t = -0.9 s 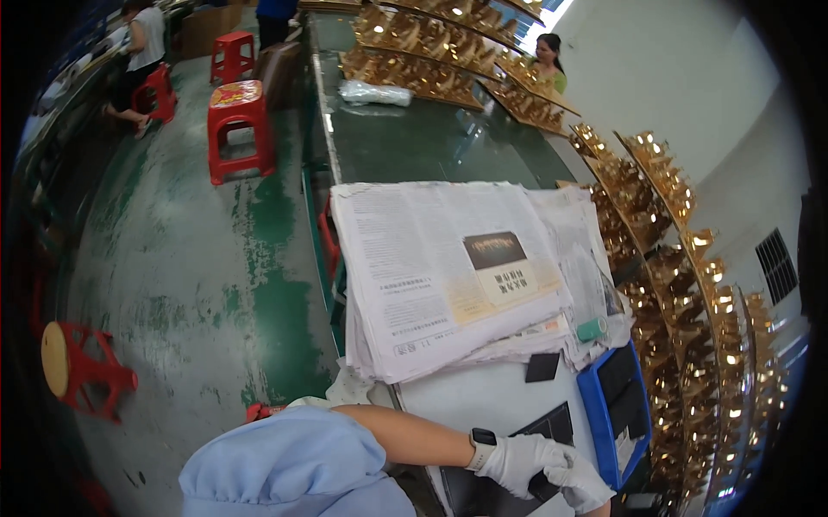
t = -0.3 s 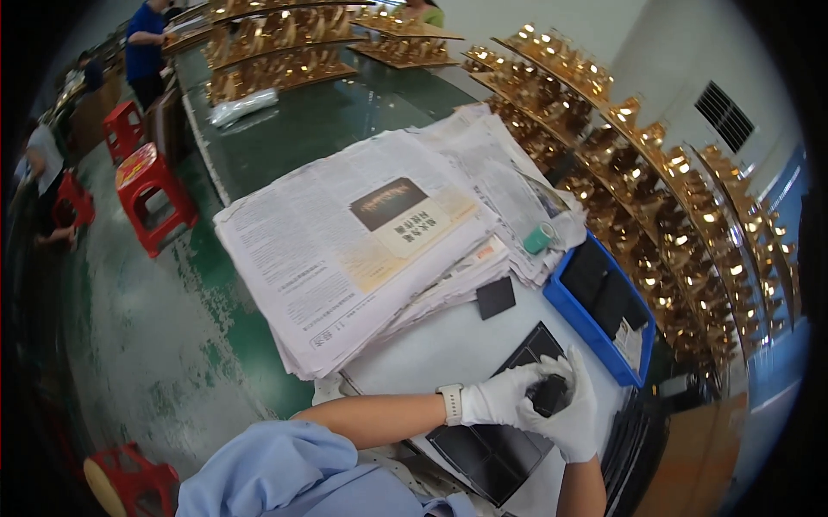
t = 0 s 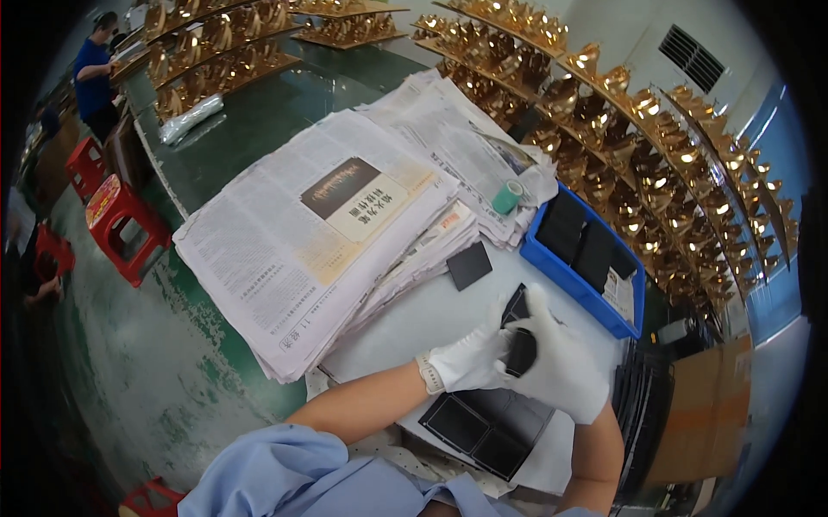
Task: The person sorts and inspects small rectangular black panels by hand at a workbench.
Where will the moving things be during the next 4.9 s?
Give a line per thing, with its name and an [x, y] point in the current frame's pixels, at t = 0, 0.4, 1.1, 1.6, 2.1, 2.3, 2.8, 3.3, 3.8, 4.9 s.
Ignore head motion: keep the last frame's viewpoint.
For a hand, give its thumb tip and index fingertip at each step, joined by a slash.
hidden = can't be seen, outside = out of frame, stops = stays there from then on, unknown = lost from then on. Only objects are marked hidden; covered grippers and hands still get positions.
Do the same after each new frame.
stack of black rectangular panels: [520, 352] [487, 330] [496, 334] [499, 331] [494, 330] [492, 328] [493, 326] [487, 317] [480, 306] [478, 305]
single black rectangular panel: hidden hidden hidden [501, 329] [555, 305] [606, 279] [598, 277] [570, 312] [559, 315] [554, 315]
left hand: [487, 285]/[543, 322] [460, 261]/[515, 286] [428, 258]/[534, 297] [432, 253]/[538, 301] [437, 253]/[527, 301] [432, 255]/[531, 299] [437, 252]/[525, 298] [427, 248]/[519, 288] [419, 242]/[511, 272] [415, 239]/[506, 275]
right hand: [500, 364]/[520, 281] [462, 360]/[503, 255] [489, 351]/[551, 263] [489, 349]/[546, 266] [535, 323]/[588, 253] [627, 297]/[584, 262] [621, 282]/[574, 251] [547, 320]/[545, 279] [537, 349]/[549, 279] [521, 343]/[543, 276]

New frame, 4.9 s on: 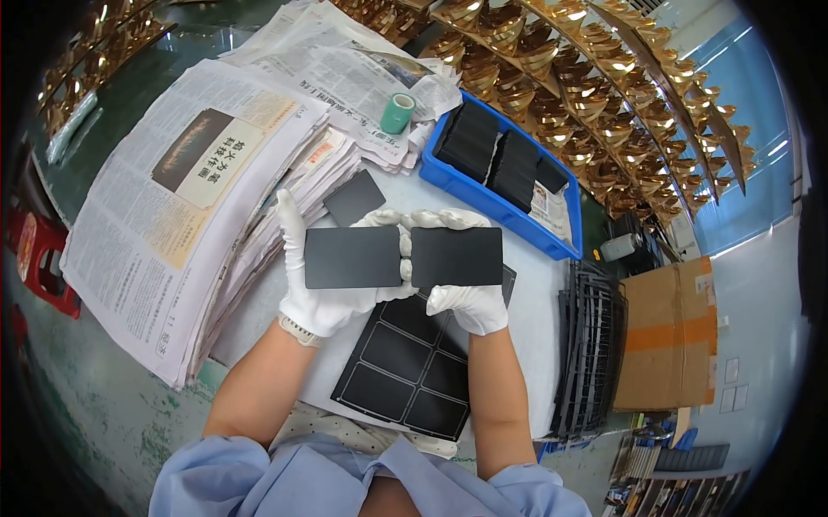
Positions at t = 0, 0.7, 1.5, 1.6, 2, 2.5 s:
stack of black rectangular panels: [352, 257] [349, 259] [360, 262] [371, 262] [383, 273] [389, 273]
single black rectangular panel: [457, 256] [454, 258] [388, 264] [378, 263] hidden hidden
left hand: [259, 190]/[383, 212] [258, 193]/[380, 213] [275, 184]/[400, 215] [280, 184]/[397, 214] [312, 190]/[405, 225] [320, 193]/[414, 230]
right hand: [416, 299]/[436, 205] [405, 299]/[434, 212] [377, 287]/[427, 190] [375, 293]/[420, 192] [368, 299]/[390, 202] [375, 305]/[398, 214]

